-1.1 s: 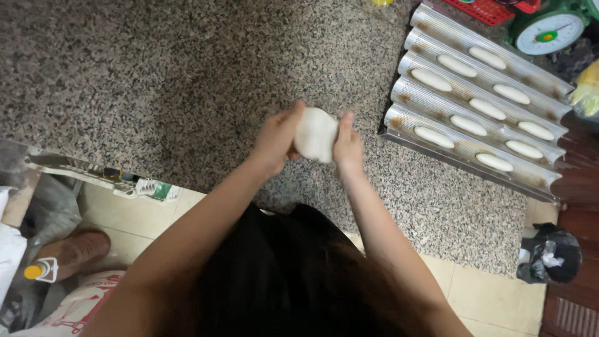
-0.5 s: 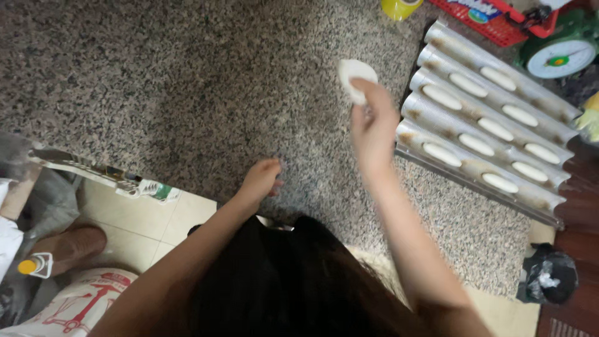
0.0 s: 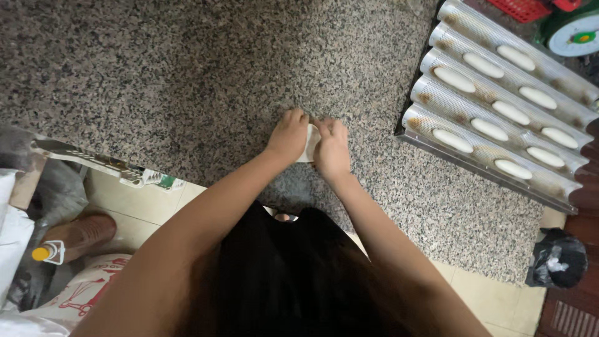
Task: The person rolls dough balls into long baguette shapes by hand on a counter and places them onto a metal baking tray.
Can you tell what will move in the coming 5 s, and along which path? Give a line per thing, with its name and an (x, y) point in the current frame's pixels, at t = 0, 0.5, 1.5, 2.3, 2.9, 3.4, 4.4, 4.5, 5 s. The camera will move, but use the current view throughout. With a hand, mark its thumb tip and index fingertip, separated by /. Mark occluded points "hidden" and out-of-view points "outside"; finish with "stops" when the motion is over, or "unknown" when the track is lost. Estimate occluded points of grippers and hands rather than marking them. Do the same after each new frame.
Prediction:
white dough piece: (310, 143) (302, 141) (298, 145) (302, 150) (303, 139) (303, 136) (308, 133) (308, 133) (307, 181)
left hand: (303, 131)/(305, 120) (304, 165)/(306, 143) (307, 175)/(304, 149) (306, 182)/(308, 161) (320, 142)/(306, 116) (315, 100)/(292, 77) (320, 130)/(306, 102) (322, 104)/(302, 73) (292, 206)/(293, 179)
right hand: (318, 142)/(314, 125) (315, 157)/(315, 145) (320, 167)/(316, 149) (315, 182)/(313, 160) (312, 153)/(312, 128) (307, 108)/(318, 80) (311, 130)/(319, 104) (315, 101)/(330, 73) (338, 204)/(347, 174)

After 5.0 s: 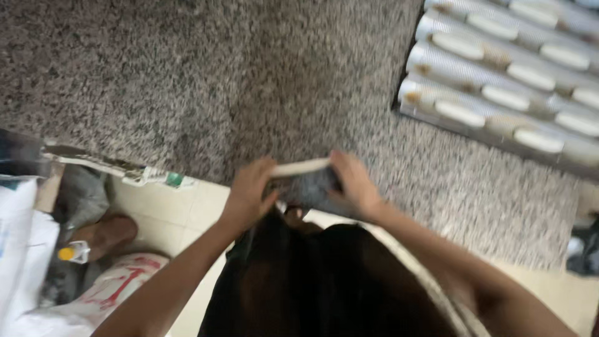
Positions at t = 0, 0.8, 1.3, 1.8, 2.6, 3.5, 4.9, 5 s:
white dough piece: (301, 168) (354, 174) (499, 144) (576, 72) (557, 53) (557, 53) outside outside
perforated metal baguette tray: (522, 71) (522, 71) (522, 71) (522, 71) (522, 71) (487, 82) (558, 130) (568, 146)
left hand: (276, 195)/(272, 167) (346, 189)/(354, 174) (553, 157)/(563, 137) outside (586, 38)/(598, 19) (383, 66)/(364, 72) (448, 53)/(446, 66) (460, 59)/(456, 71)
right hand: (326, 189)/(330, 156) (382, 196)/(383, 181) (570, 157)/(572, 138) outside outside (588, 150)/(564, 165) outside outside

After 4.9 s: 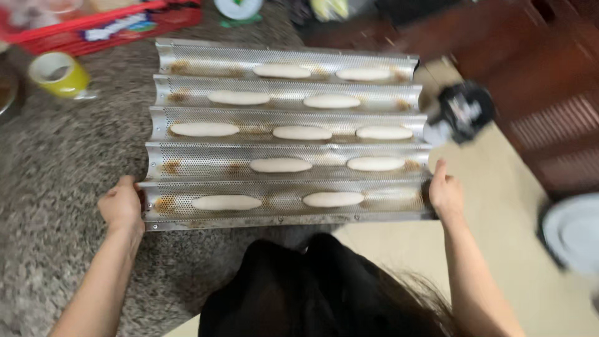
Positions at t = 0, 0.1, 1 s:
white dough piece: (364, 73) (384, 85) (551, 226)
perforated metal baguette tray: (288, 134) (307, 139) (444, 206)
left hand: (129, 179)/(136, 190) (147, 172)/(151, 183) (315, 137)/(311, 143)
right hand: (441, 161)/(435, 184) (460, 179)/(450, 202) outside

